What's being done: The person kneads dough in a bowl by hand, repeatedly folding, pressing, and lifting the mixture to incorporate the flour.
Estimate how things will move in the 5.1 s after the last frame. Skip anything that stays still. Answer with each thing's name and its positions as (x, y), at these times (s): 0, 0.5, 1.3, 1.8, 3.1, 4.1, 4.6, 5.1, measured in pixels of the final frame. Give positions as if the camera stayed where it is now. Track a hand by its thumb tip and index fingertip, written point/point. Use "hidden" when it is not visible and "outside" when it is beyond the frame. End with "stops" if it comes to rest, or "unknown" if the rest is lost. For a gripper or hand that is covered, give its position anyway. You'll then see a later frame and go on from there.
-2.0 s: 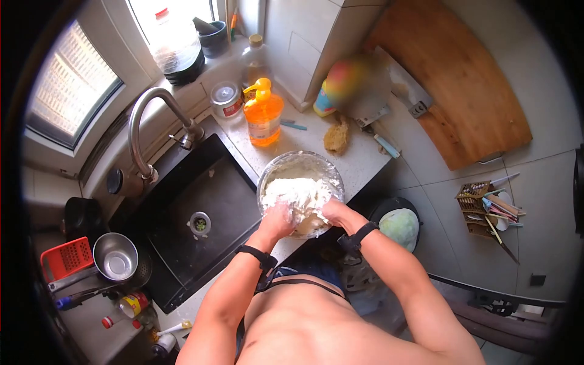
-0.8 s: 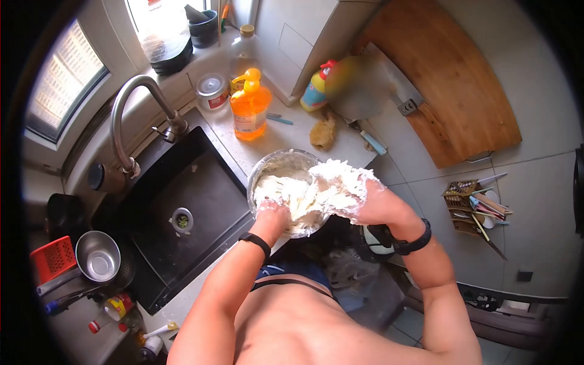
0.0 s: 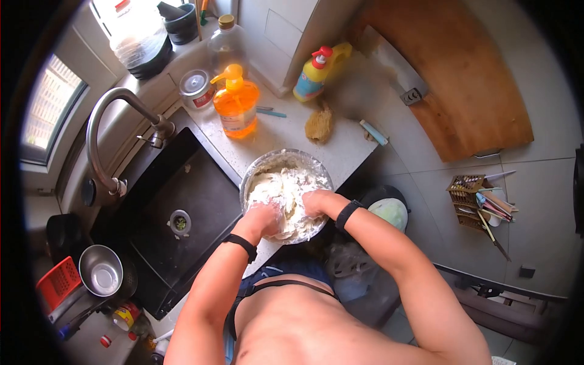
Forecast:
left hand: (275, 221)/(276, 209) (278, 197)/(278, 187) (270, 189)/(268, 182) (280, 219)/(285, 203) (279, 191)/(276, 187) (264, 196)/(272, 191) (282, 211)/(289, 198) (284, 202)/(290, 185)
right hand: (311, 212)/(310, 207) (297, 185)/(298, 186) (297, 198)/(294, 187) (323, 222)/(323, 217) (294, 196)/(290, 195) (294, 199)/(289, 191) (297, 199)/(291, 187) (306, 192)/(296, 184)

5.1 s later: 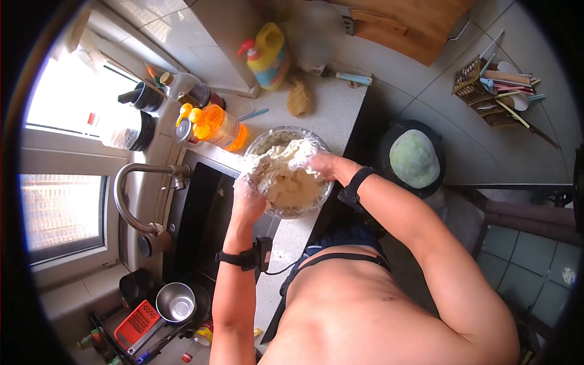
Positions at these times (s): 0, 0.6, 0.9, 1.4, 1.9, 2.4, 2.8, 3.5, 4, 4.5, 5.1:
sticky white dough: (286, 173) (281, 172) (269, 169) (256, 160) (258, 169) (270, 175) (280, 169) (275, 172) (282, 174) (289, 170) (286, 167)
left hand: (272, 183)/(270, 166) (245, 150)/(249, 135) (234, 152)/(246, 130) (202, 140)/(221, 114) (206, 156)/(233, 129) (236, 153)/(265, 140) (250, 142)/(275, 140) (228, 157)/(256, 143) (247, 159)/(265, 153) (278, 179)/(279, 173) (302, 198)/(301, 196)
right hand: (291, 165)/(285, 162) (281, 163)/(280, 161) (280, 172)/(275, 150) (279, 180)/(265, 155) (275, 150)/(252, 153) (273, 133)/(250, 155) (277, 141)/(262, 151) (295, 131)/(276, 138) (302, 122)/(276, 134) (301, 145)/(284, 150) (301, 154)/(290, 163)

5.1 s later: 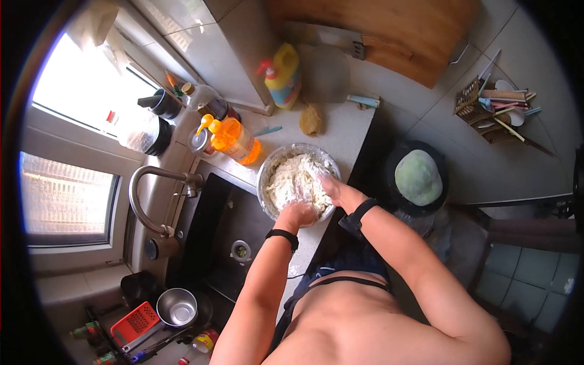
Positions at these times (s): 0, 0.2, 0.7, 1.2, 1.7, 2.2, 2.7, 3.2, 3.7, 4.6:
sticky white dough: (297, 182) (296, 180) (297, 187) (293, 187) (290, 189) (291, 185) (296, 186) (293, 188) (293, 193) (286, 184)
left hand: (310, 212)/(309, 211) (311, 209)/(309, 208) (282, 182)/(285, 171) (266, 185)/(269, 162) (261, 192)/(261, 180) (272, 195)/(270, 182) (287, 199)/(281, 186) (302, 186)/(303, 174) (293, 182)/(291, 178) (303, 188)/(294, 174)
right hand: (313, 170)/(302, 178) (317, 165)/(301, 173) (317, 163)/(301, 172) (312, 170)/(301, 171) (300, 191)/(291, 182) (307, 196)/(308, 192) (302, 161)/(292, 173) (295, 187)/(290, 186) (284, 196)/(281, 189) (295, 143)/(274, 163)

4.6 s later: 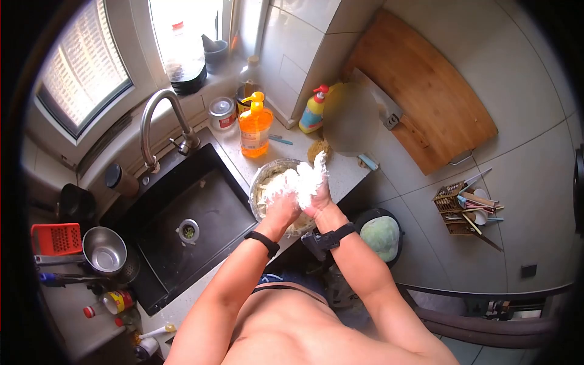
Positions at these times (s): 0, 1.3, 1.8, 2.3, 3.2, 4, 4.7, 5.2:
sticky white dough: (292, 188) (291, 195) (299, 186) (294, 191) (302, 196) (305, 197) (313, 201) (313, 199)
left hand: (301, 199)/(299, 185) (268, 164)/(287, 171) (281, 164)/(299, 166) (281, 172)/(297, 172) (301, 198)/(291, 185) (301, 198)/(299, 184) (301, 186)/(303, 177) (307, 189)/(311, 180)
right hand: (323, 160)/(294, 165) (303, 202)/(292, 198) (281, 201)/(273, 202) (275, 193)/(270, 188) (302, 195)/(296, 194) (319, 216)/(312, 211) (337, 194)/(337, 188) (329, 206)/(332, 193)

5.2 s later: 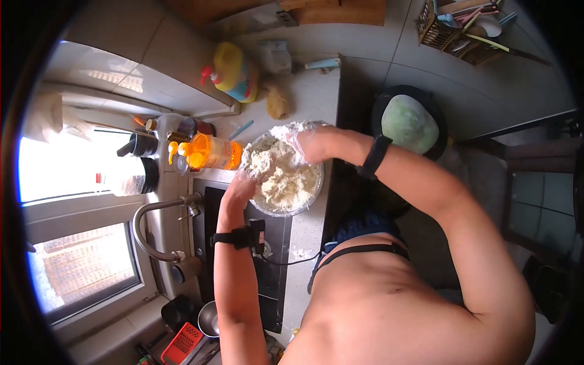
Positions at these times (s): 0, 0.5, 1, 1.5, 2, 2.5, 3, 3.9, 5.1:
sticky white dough: (283, 172) (273, 173) (274, 177) (280, 175) (282, 176) (283, 176) (275, 179) (271, 182) (272, 183)
left hand: (268, 171)/(268, 156) (262, 175)/(270, 170) (263, 186)/(264, 173) (244, 174)/(245, 162) (236, 183)/(236, 163) (231, 178)/(229, 161) (220, 176)/(234, 160) (229, 174)/(264, 182) (260, 195)/(252, 182)
right hand: (299, 166)/(296, 147) (276, 188)/(273, 178) (286, 167)/(280, 161) (272, 163)/(276, 132) (277, 153)/(281, 136) (275, 162)/(282, 130) (254, 182)/(257, 173) (262, 187)/(261, 158) (263, 156)/(263, 168)

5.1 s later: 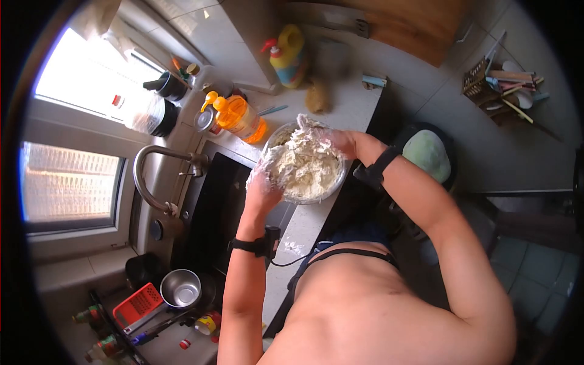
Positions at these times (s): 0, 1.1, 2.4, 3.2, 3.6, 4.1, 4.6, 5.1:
sticky white dough: (304, 164) (308, 161) (308, 158) (305, 160) (306, 161) (292, 163) (282, 169) (268, 179)
left hand: (289, 171)/(285, 157) (283, 158)/(283, 148) (234, 138)/(268, 129) (243, 167)/(255, 165) (267, 163)/(281, 158) (309, 154)/(303, 138) (268, 158)/(287, 145) (217, 182)/(245, 149)
right hand: (305, 136)/(297, 148) (329, 129)/(314, 127) (330, 143)/(320, 139) (326, 131)/(300, 143) (322, 132)/(295, 146) (311, 133)/(279, 144) (286, 144)/(274, 143) (292, 163)/(280, 150)

